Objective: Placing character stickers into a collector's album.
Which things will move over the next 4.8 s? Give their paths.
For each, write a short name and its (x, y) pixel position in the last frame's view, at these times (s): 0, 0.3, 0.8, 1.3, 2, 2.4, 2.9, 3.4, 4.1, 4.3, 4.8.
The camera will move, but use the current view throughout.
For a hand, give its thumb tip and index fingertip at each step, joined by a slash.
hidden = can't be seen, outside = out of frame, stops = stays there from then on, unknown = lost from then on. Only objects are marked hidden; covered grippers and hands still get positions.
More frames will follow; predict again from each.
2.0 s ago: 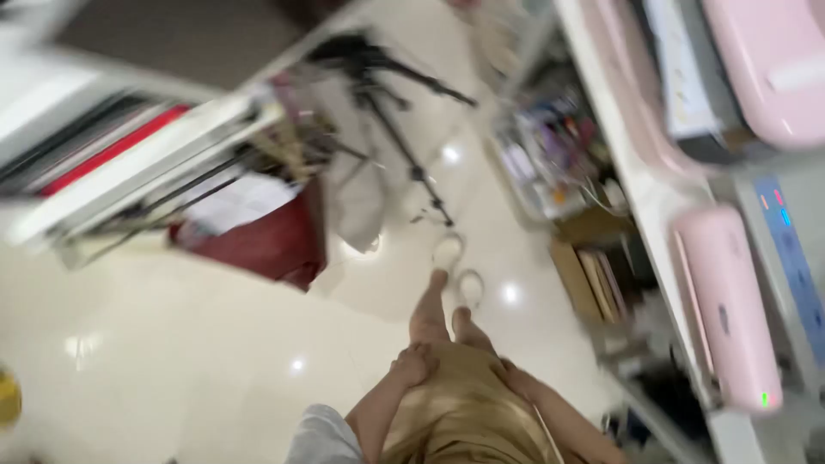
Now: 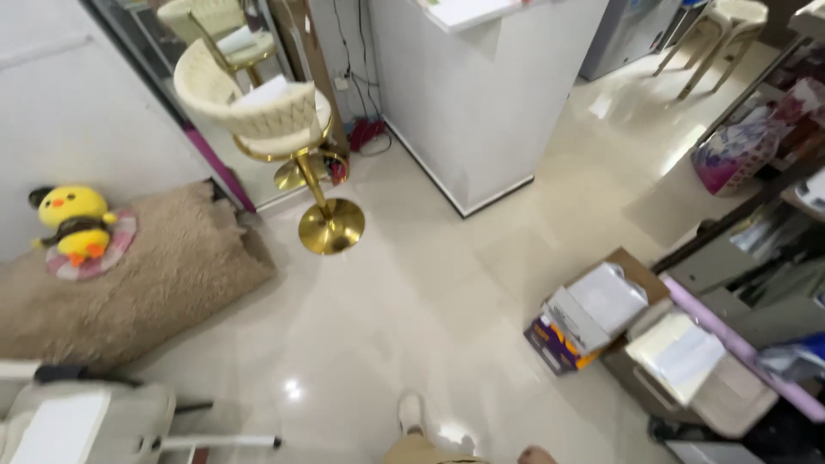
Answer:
right hand: (516, 450)/(518, 453) (498, 404)/(497, 407) (508, 267)/(503, 266) (516, 41)/(513, 34) outside outside outside outside outside outside outside

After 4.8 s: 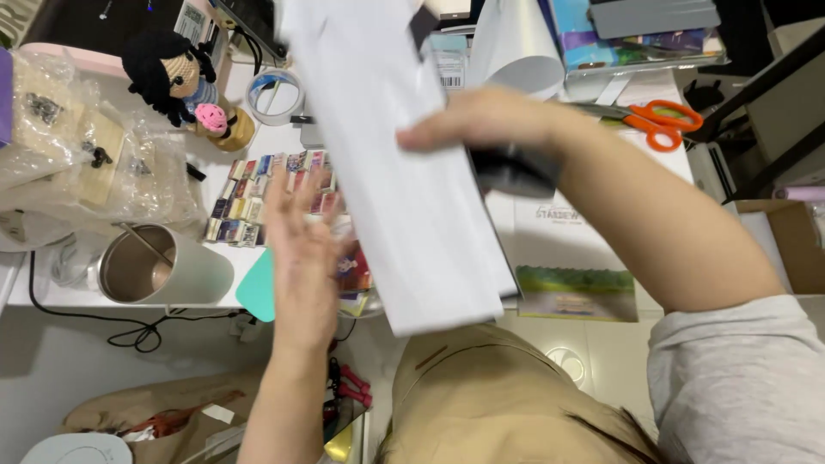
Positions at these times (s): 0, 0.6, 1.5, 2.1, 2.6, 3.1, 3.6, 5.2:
stack of white and black sheets: (400, 168) (394, 300) (429, 260) (584, 264) (732, 262) outside outside outside
black corner rounder punch: (513, 170) (434, 154) (630, 175) (808, 286) outside outside outside outside
long thin black strip: (391, 117) (378, 116) (504, 98) (644, 229) hidden hidden hidden hidden
left hand: (324, 228)/(287, 171) (395, 325)/(377, 288) (400, 296)/(431, 257) (546, 285)/(609, 259) (645, 283)/(706, 294) outside outside unknown
right hand: (407, 142)/(415, 145) (402, 144)/(403, 131) (536, 125)/(483, 82) (766, 310)/(766, 260) (804, 337)/(806, 323) outside outside outside

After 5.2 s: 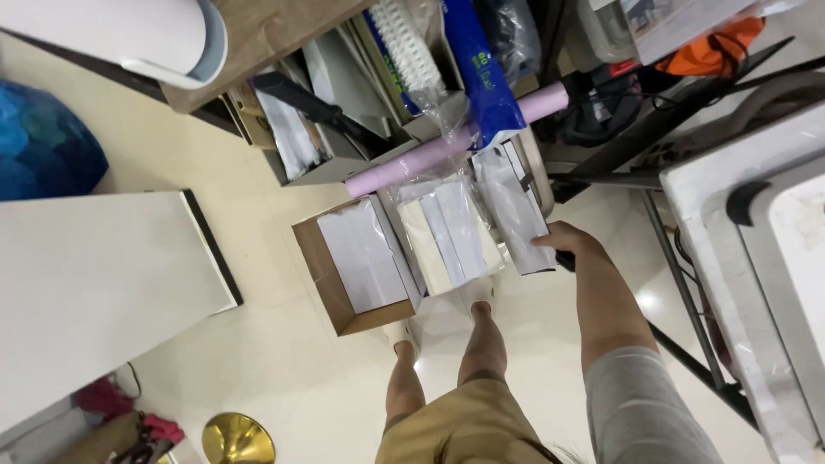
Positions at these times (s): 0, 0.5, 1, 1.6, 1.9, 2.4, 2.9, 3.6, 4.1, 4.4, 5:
stack of white and black sheets: (513, 206) (471, 183) (588, 281) hidden hidden hidden hidden hidden hidden hidden hidden
black corner rounder punch: (565, 259) (532, 226) (430, 455) outside outside outside hidden outside hidden outside hidden
right hand: (529, 244)/(540, 237) (506, 191)/(531, 184) (381, 405)/(405, 436) outside outside outside unknown

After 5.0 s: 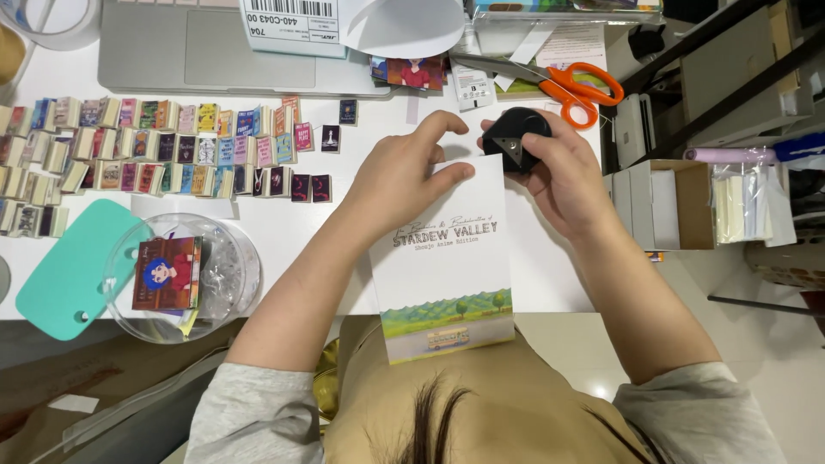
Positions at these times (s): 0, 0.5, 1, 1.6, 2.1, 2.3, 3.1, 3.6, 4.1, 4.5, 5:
black corner rounder punch: (517, 139) (507, 159) (511, 169) (526, 183) (527, 178) (530, 177) (517, 180) (532, 167) (669, 147) (641, 198) (636, 202)
Stardew Valley album booklet: (442, 258) (444, 268) (448, 276) (454, 285) (453, 282) (450, 281) (449, 280) (445, 276) (467, 214) (448, 261) (428, 260)
left hand: (461, 172)/(460, 134) (466, 175)/(467, 116) (474, 181)/(475, 122) (495, 199)/(503, 156) (492, 199)/(500, 153) (489, 198)/(497, 150) (484, 196)/(490, 134) (478, 203)/(484, 133) (416, 197)/(408, 158) (399, 222)/(402, 198) (390, 227)/(389, 214)
right hand: (527, 133)/(519, 116) (529, 135)/(490, 134) (533, 149)/(506, 150) (540, 165)/(541, 193) (547, 157)/(540, 187) (549, 155)/(538, 185) (536, 172)/(525, 180) (557, 152)/(538, 162) (728, 141)/(683, 127) (694, 189)/(643, 179) (681, 197)/(649, 194)

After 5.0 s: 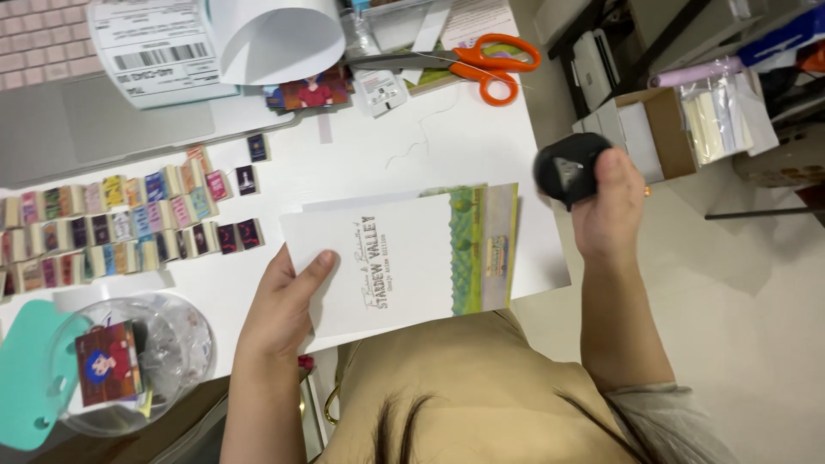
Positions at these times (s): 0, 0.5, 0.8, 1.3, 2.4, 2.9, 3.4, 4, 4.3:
black corner rounder punch: (572, 169) (531, 190) (528, 194) (533, 201) (532, 197) (526, 202) (541, 174) (515, 199) (501, 241)
Stardew Valley album booklet: (405, 260) (410, 265) (411, 267) (413, 271) (413, 267) (412, 267) (411, 264) (411, 321) (418, 289)
left hand: (327, 256)/(328, 241) (335, 256)/(333, 251) (336, 256)/(333, 255) (338, 251)/(333, 256) (338, 252)/(335, 254) (336, 247)/(333, 248) (337, 248)/(335, 245) (242, 457)/(352, 394) (345, 316)/(323, 280)
right hand: (616, 155)/(584, 158) (557, 179)/(537, 195) (549, 184)/(533, 202) (543, 196)/(534, 207) (550, 186)/(535, 199) (534, 196)/(522, 197) (564, 156)/(548, 160) (541, 181)/(508, 169) (526, 223)/(489, 204)

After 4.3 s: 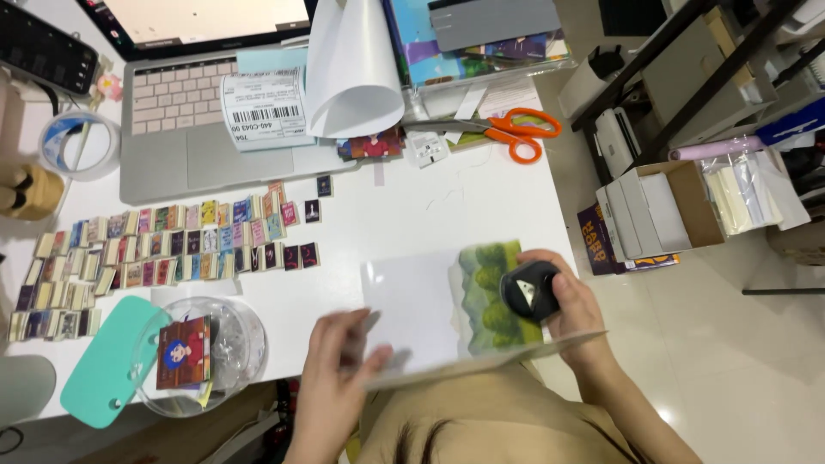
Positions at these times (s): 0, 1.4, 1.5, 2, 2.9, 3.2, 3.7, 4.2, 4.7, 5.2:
black corner rounder punch: (531, 291) (592, 246) (590, 247) (587, 254) (596, 249) (584, 254) (578, 252) (560, 297) (704, 155) (596, 188)
Stardew Valley album booklet: (454, 329) (470, 348) (467, 351) (470, 356) (468, 351) (468, 351) (468, 353) (499, 344) (525, 196) (436, 177)
left hand: (388, 347)/(371, 314) (400, 318)/(392, 270) (399, 318)/(388, 265) (400, 317)/(388, 264) (399, 319)/(390, 268) (401, 317)/(391, 266) (398, 315)/(389, 266) (434, 308)/(439, 258) (410, 275)/(417, 224) (402, 243)/(416, 238)
right hand: (554, 276)/(521, 259) (619, 241)/(591, 234) (616, 243)/(588, 238) (607, 256)/(589, 259) (613, 252)/(591, 242) (597, 259)/(570, 249) (591, 256)/(571, 251) (566, 318)/(578, 294) (743, 161)/(708, 146) (640, 196)/(597, 175)

